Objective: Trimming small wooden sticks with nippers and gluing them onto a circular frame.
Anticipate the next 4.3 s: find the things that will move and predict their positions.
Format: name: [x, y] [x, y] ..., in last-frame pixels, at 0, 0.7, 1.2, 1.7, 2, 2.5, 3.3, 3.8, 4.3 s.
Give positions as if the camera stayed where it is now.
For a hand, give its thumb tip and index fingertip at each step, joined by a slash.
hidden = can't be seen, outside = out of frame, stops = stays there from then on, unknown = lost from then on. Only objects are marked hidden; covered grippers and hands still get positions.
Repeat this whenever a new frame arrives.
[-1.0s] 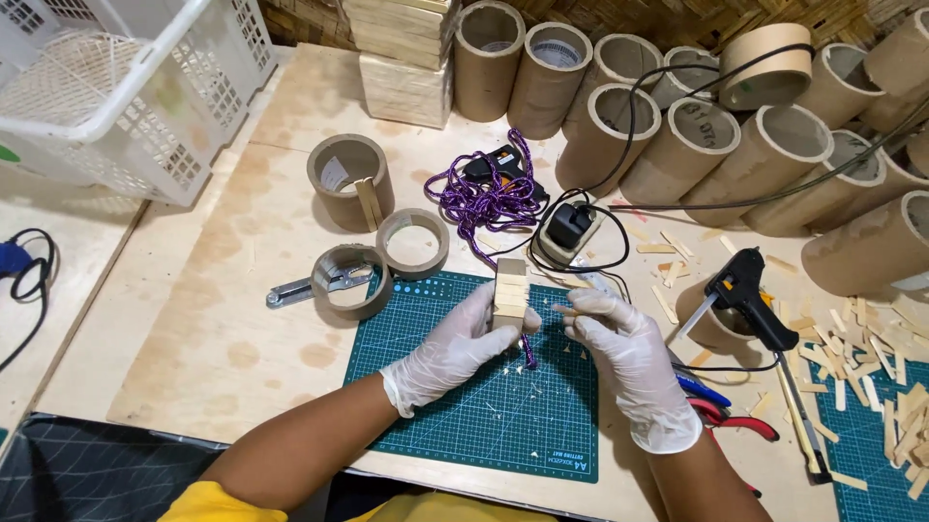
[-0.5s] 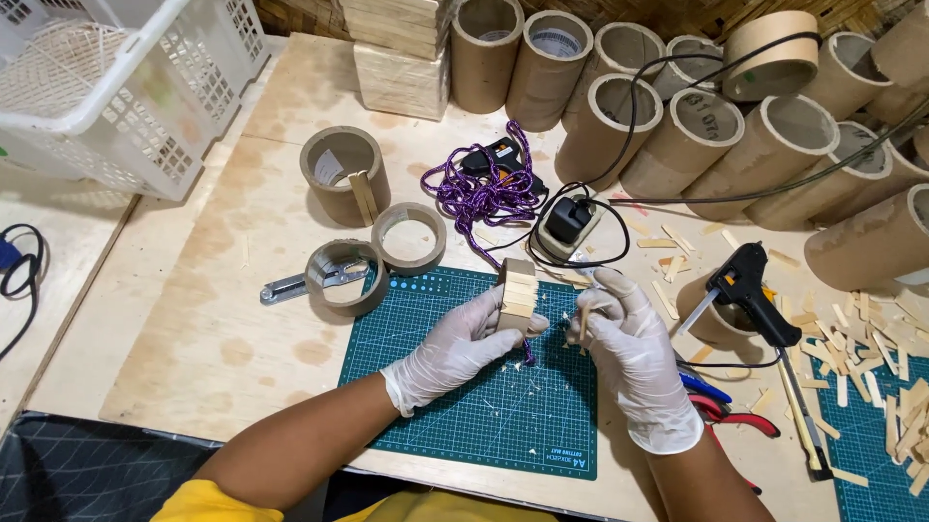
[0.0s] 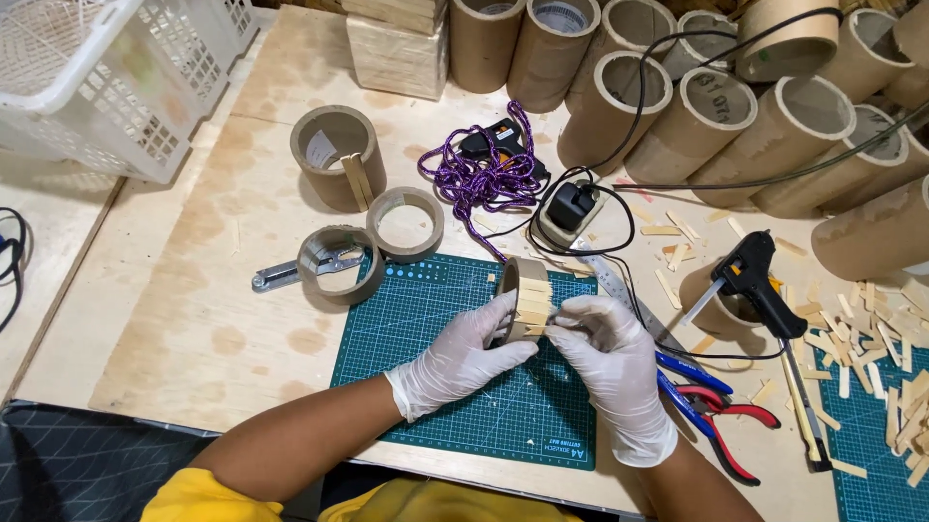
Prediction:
cardboard ring with glued sticks: [523, 300] [518, 294] [523, 301] [523, 302] [524, 301] [522, 301] [519, 298] [520, 294] [473, 267]
small wooden stick: [536, 329] [529, 328] [532, 335] [531, 335] [532, 336] [533, 334] [530, 324] [527, 320] [507, 360]
left hand: [540, 351]/[537, 283] [536, 336]/[535, 278] [533, 344]/[537, 288] [535, 338]/[542, 292] [535, 341]/[543, 293] [534, 342]/[540, 295] [519, 315]/[533, 292] [520, 315]/[534, 288] [469, 287]/[475, 232]
right hand: [548, 330]/[571, 297] [544, 337]/[548, 318] [547, 343]/[554, 328] [546, 344]/[553, 327] [545, 344]/[556, 325] [542, 346]/[554, 329] [539, 331]/[552, 314] [538, 333]/[546, 317] [512, 352]/[511, 334]

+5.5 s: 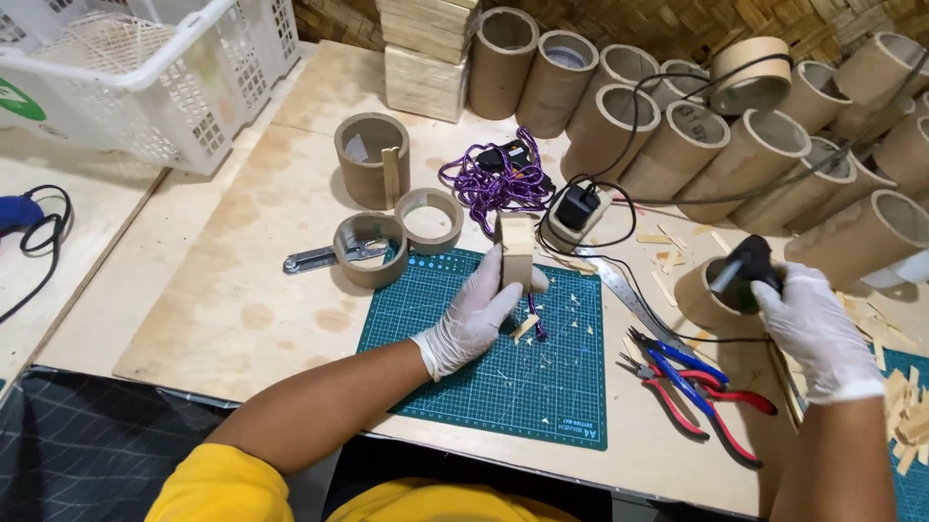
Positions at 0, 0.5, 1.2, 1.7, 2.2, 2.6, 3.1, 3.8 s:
black hot glue gun: [749, 273] [624, 323] [583, 334] [585, 335] [583, 339] [578, 335] stops
left hand: [519, 281]/[537, 260] [524, 288]/[541, 260] [521, 307]/[511, 261] stops
right hand: [755, 286]/[764, 270] [627, 348]/[612, 298] [592, 332]/[547, 330] [593, 335]/[550, 329] [591, 340]/[557, 328] [559, 363]/[546, 349] stops

